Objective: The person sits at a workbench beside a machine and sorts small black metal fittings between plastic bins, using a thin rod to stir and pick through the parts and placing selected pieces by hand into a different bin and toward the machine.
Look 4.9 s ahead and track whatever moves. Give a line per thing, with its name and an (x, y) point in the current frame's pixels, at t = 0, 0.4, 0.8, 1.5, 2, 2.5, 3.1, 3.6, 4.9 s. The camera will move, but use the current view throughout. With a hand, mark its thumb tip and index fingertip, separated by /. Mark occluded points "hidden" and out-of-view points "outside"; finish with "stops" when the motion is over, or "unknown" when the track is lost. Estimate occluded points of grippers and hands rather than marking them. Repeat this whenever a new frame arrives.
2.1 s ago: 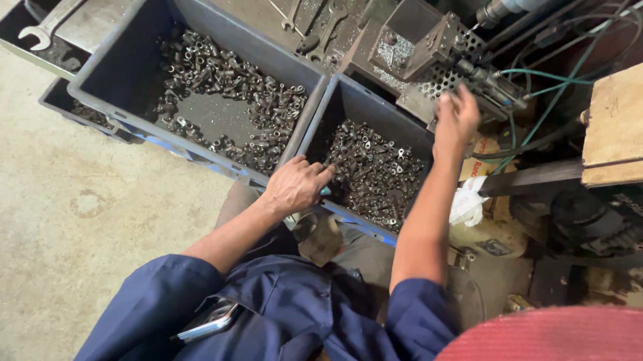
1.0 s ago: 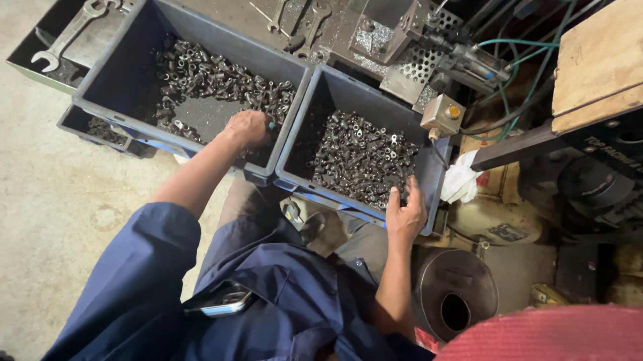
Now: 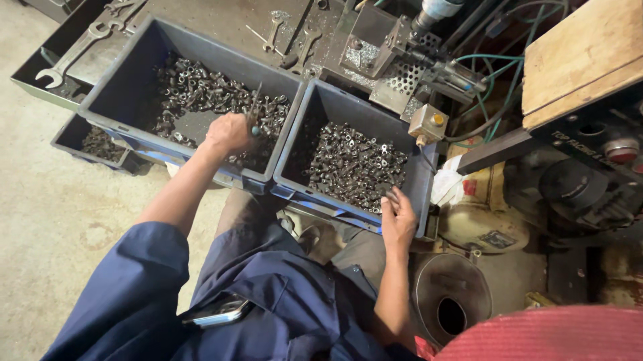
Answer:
thin metal rod with teal handle: (256, 106) (347, 137) (362, 158) (325, 159) (360, 77) (419, 56) (320, 127) (321, 186) (264, 92)
small black metal fitting: hidden (344, 170) (374, 179) (425, 202) (424, 195) (414, 194) (415, 184) (411, 74) hidden
left hand: (263, 139)/(254, 129) (327, 178)/(332, 164) (333, 192)/(348, 171) (305, 190)/(316, 163) (361, 86)/(364, 76) (403, 49)/(405, 46) (325, 133)/(329, 125) (310, 195)/(324, 169) (262, 111)/(267, 106)
right hand: (383, 198)/(392, 186) (348, 176)/(344, 167) (371, 181)/(377, 168) (417, 202)/(427, 196) (420, 202)/(428, 201) (414, 203)/(420, 201) (418, 187)/(422, 185) (420, 66)/(421, 65) (410, 174)/(443, 158)

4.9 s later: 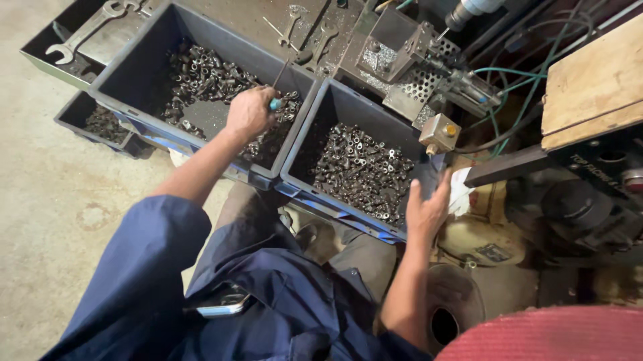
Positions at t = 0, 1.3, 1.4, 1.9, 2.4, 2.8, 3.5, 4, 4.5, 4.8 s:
thin metal rod with teal handle: (276, 86) (290, 91) (324, 112) (355, 142) (331, 145) (315, 159) (423, 62) (439, 68) (328, 141) (317, 186)
small black metal fitting: hidden hidden hidden (376, 186) (422, 205) (438, 197) (425, 196) (424, 197) (425, 191) (424, 100)
left hand: (272, 106)/(277, 100) (297, 130)/(295, 117) (317, 152)/(320, 136) (330, 181)/(346, 161) (311, 175)/(328, 150) (310, 165)/(324, 145) (407, 46)/(403, 46) (425, 55)/(425, 54) (329, 143)/(334, 136) (308, 190)/(322, 170)
right hand: (416, 181)/(450, 168) (379, 193)/(386, 178) (363, 185)/(369, 169) (385, 184)/(385, 176) (430, 201)/(434, 200) (440, 203)/(446, 202) (423, 204)/(429, 203) (425, 206)/(429, 204) (430, 192)/(433, 189) (428, 106)/(431, 104)

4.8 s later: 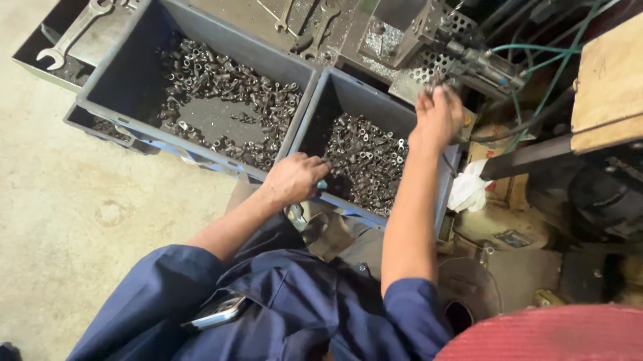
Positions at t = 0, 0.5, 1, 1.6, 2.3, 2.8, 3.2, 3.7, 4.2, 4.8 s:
thin metal rod with teal handle: (323, 183) (327, 184) (327, 182) (325, 174) (279, 113) (270, 66) (264, 64) (253, 55) (358, 151) (333, 137)
small black metal fitting: hidden hidden hidden hidden hidden hidden hidden hidden (369, 172) (435, 196)
left hand: (312, 186)/(326, 165) (318, 190)/(331, 165) (319, 191)/(331, 163) (315, 182)/(333, 156) (297, 114)/(298, 105) (265, 97)/(268, 94) (268, 95)/(270, 91) (287, 91)/(284, 82) (349, 196)/(363, 177) (314, 177)/(332, 148)
right hand: (440, 91)/(444, 87) (452, 36)/(455, 37) (460, 118)/(473, 106) (418, 140)/(420, 121) (391, 183)/(397, 175) (378, 191)/(385, 184) (377, 192)/(384, 185) (377, 188)/(383, 179) (382, 173)/(370, 167) (440, 191)/(444, 189)

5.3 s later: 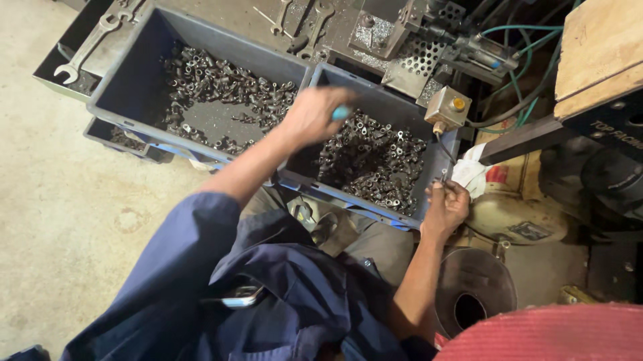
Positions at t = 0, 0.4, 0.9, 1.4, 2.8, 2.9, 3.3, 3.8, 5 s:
thin metal rod with teal handle: (341, 111) (420, 35) (336, 104) (334, 174) (335, 182) (334, 180) (280, 105) (281, 95) (322, 94)
small black metal fitting: (443, 178) (437, 176) (439, 174) (434, 53) hidden hidden hidden hidden hidden
left hand: (342, 115)/(353, 97) (406, 30)/(408, 25) (342, 110)/(347, 102) (323, 189)/(336, 159) (328, 189)/(340, 164) (327, 187)/(340, 162) (291, 105)/(292, 91) (276, 122)/(279, 123) (335, 141)/(335, 135)
right hand: (437, 185)/(449, 183) (437, 184)/(442, 184) (443, 179)/(447, 177) (443, 53)/(445, 49) (460, 107)/(472, 102) (456, 111)/(469, 108) (434, 165)/(459, 150) (422, 188)/(437, 180) (363, 168)/(363, 154)

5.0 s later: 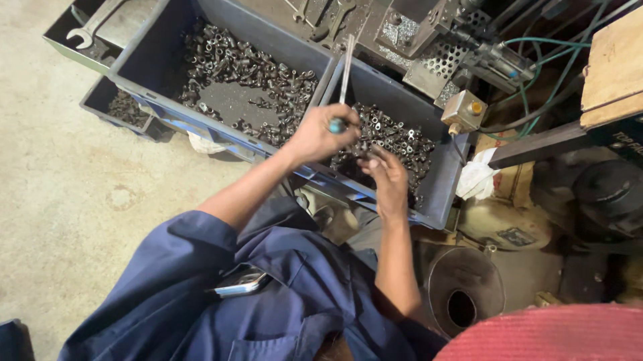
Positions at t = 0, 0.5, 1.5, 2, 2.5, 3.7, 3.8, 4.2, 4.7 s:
thin metal rod with teal handle: (345, 85) (368, 120) (391, 75) hidden hidden hidden hidden hidden hidden
small black metal fitting: (362, 143) (374, 164) (443, 180) (432, 180) (430, 179) (456, 46) (451, 47) stops
left hand: (353, 133)/(353, 127) (370, 162)/(374, 156) (383, 82)/(393, 71) unknown
right hand: (374, 162)/(375, 148) (370, 175)/(370, 165) (440, 188)/(448, 185) (433, 187)/(438, 186) (434, 187)/(437, 184) (470, 31)/(469, 33) (469, 30)/(468, 32) (470, 32)/(466, 31) (460, 29)/(462, 22)

